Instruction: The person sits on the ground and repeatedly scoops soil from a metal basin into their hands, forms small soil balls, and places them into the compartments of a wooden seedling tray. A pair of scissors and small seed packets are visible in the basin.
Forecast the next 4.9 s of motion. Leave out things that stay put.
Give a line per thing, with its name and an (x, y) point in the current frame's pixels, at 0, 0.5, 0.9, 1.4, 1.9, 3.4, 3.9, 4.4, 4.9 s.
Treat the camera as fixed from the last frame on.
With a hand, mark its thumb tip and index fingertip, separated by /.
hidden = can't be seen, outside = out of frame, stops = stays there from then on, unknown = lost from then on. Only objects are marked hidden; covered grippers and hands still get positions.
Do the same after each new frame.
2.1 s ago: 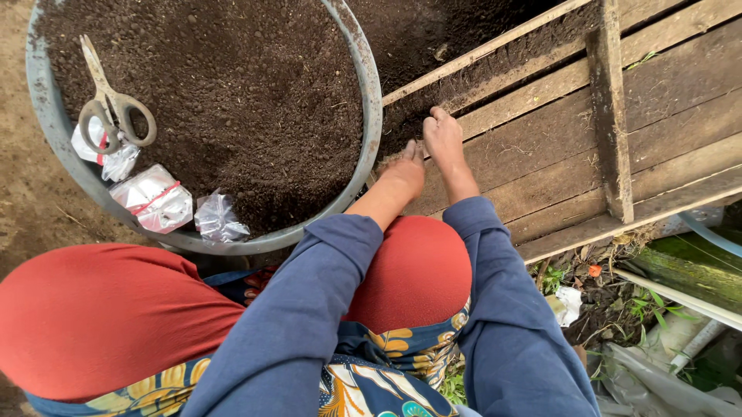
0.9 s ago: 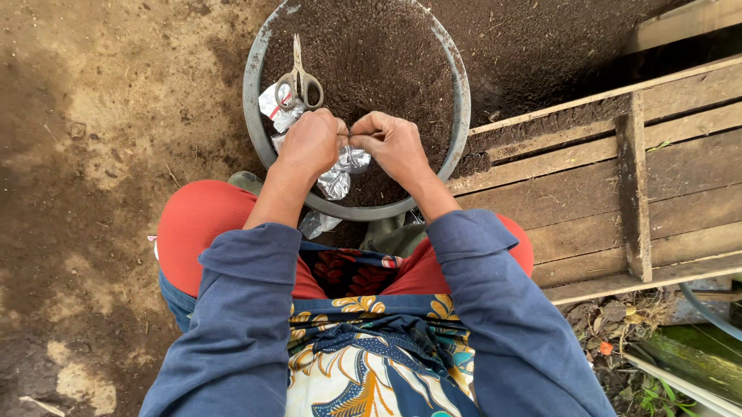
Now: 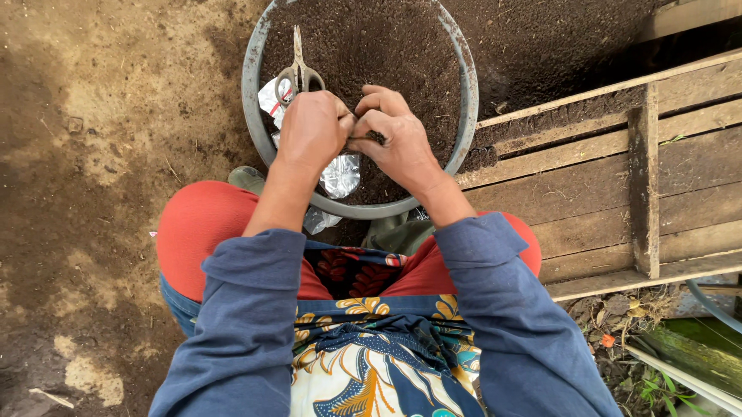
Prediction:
small clear plastic seedling bag: (358, 141) (374, 140) (384, 136) (386, 126) (391, 117) (379, 106) (387, 130) (418, 134) (521, 152)
left hand: (345, 119)/(330, 128) (357, 129)/(367, 126) (386, 145)/(372, 143) (387, 146)/(388, 139) (378, 124)/(390, 99) (394, 126)/(392, 113) (401, 148)/(399, 132) (409, 150)/(401, 124) (487, 187)/(498, 173)
right hand: (353, 152)/(362, 124) (383, 147)/(378, 128) (425, 61)/(410, 70) (408, 90)/(392, 99) (393, 141)/(387, 86) (386, 116)/(389, 94) (427, 53)/(416, 86) (424, 145)/(418, 121) (516, 156)/(523, 148)

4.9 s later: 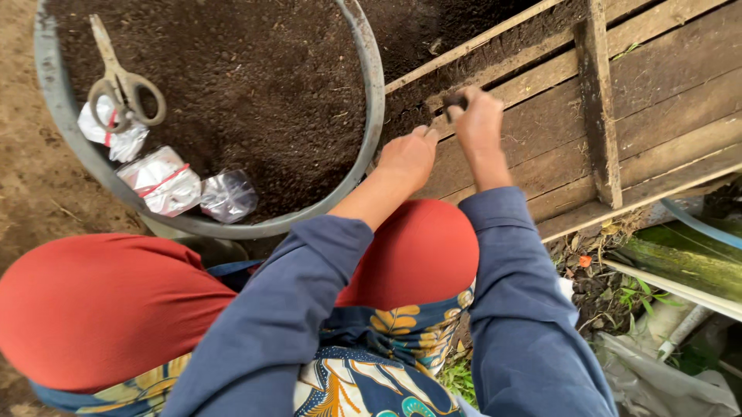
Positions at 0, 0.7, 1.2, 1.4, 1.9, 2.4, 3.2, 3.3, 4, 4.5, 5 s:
small clear plastic seedling bag: (454, 103) (439, 104) hidden hidden hidden hidden hidden hidden hidden hidden hidden
small clear plastic seedling bag: hidden hidden hidden (228, 181) (227, 165) (210, 145) (230, 127) (238, 126) (229, 121) (216, 125) (213, 133)
left hand: (420, 155)/(431, 136) (420, 168)/(412, 161) (202, 176)/(200, 167) (212, 173)/(204, 163) (202, 140)/(206, 140) (193, 141)/(195, 144) (235, 135)/(235, 116) (243, 136)/(240, 119) (238, 144)/(233, 135) (227, 156)/(212, 105) (249, 159)/(231, 153)
right hand: (450, 110)/(456, 98) (433, 103)/(435, 98) (242, 153)/(245, 137) (218, 182)/(210, 165) (205, 135)/(208, 120) (192, 168)/(202, 171) (225, 28)/(218, 44) (222, 27)/(211, 42) (208, 107)/(182, 104) (227, 150)/(194, 95) (281, 141)/(271, 125)

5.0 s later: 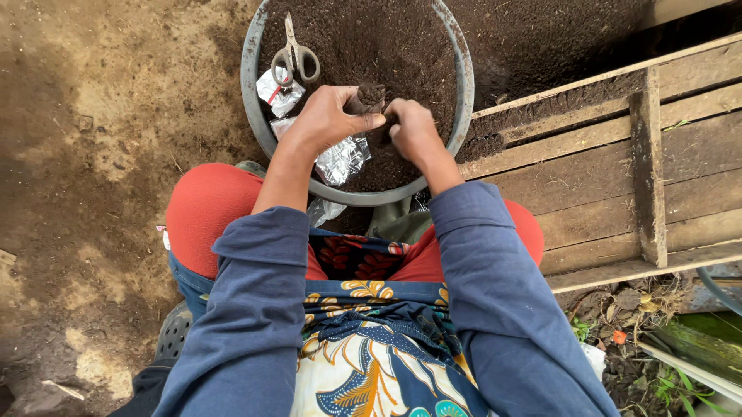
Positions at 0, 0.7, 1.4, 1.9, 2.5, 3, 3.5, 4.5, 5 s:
small clear plastic seedling bag: (368, 100) (388, 105) (425, 91) (513, 105) (491, 109) (491, 113) (506, 112) (513, 146) hidden
small clear plastic seedling bag: hidden hidden hidden (362, 156) (378, 118) (377, 119) (374, 115) (447, 128) (482, 134)
left hand: (387, 123)/(372, 118) (398, 127)/(399, 100) (364, 116)/(360, 105) (360, 147)/(351, 141) (378, 112)/(375, 110) (373, 103)/(377, 103) (370, 99)/(372, 95) (484, 182)/(484, 180) (476, 121)/(484, 109)
right hand: (392, 129)/(387, 116) (397, 65)/(388, 65) (418, 107)/(416, 78) (508, 109)/(515, 84) (486, 121)/(490, 102) (487, 122)/(491, 103) (501, 118)/(509, 99) (515, 136)/(509, 144) (524, 91)/(528, 90)

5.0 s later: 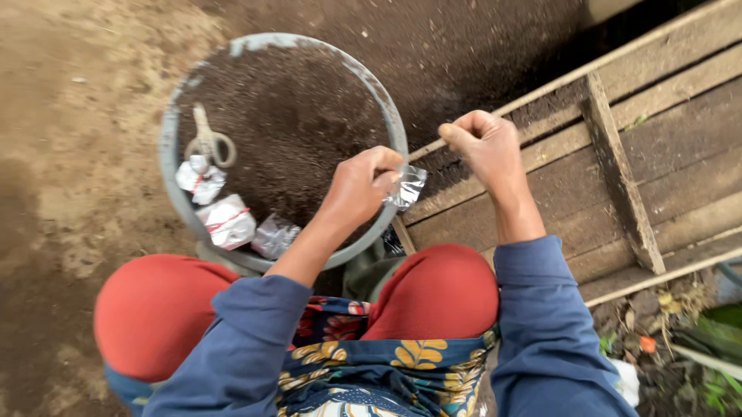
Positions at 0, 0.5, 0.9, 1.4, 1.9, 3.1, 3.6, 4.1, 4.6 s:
small clear plastic seedling bag: (405, 186) (286, 204) (254, 211) (279, 185) (290, 184) (297, 187) (313, 190) (492, 147) hidden
left hand: (395, 175)/(401, 162) (262, 180)/(272, 195) (248, 203)/(251, 215) (257, 187)/(270, 185) (289, 196)/(291, 178) (311, 200)/(304, 190) (329, 200)/(322, 187) (438, 185)/(442, 168) (451, 205)/(463, 187)
right hand: (439, 136)/(444, 133) (271, 187)/(276, 174) (254, 228)/(256, 222) (283, 193)/(286, 169) (286, 127)/(278, 139) (300, 133)/(303, 151) (290, 216)/(287, 174) (478, 161)/(485, 146) (472, 157)/(475, 165)

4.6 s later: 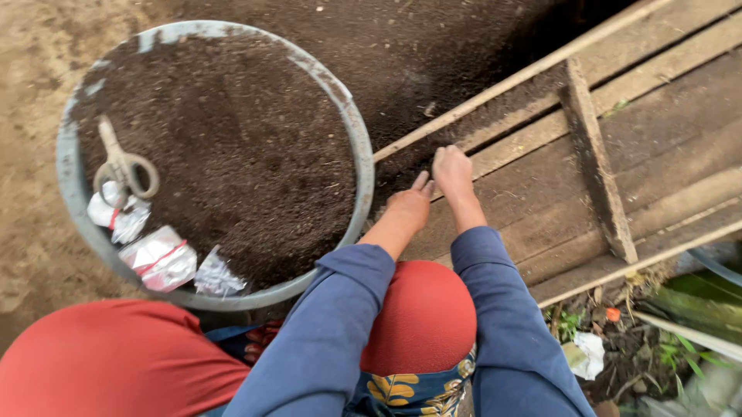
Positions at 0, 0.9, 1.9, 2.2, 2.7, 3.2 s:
small clear plastic seedling bag: hidden hidden (203, 238) (194, 231) (176, 235) (201, 230)
left hand: (420, 205)/(433, 183) (194, 240)/(180, 225) (185, 208)/(186, 204) (197, 218)/(194, 209) (167, 223)/(180, 235) (180, 213)/(198, 217)
right hand: (442, 149)/(445, 157) (143, 152)/(136, 139) (181, 224)/(188, 211) (179, 223)/(181, 197) (191, 240)/(204, 235) (263, 258)/(227, 193)

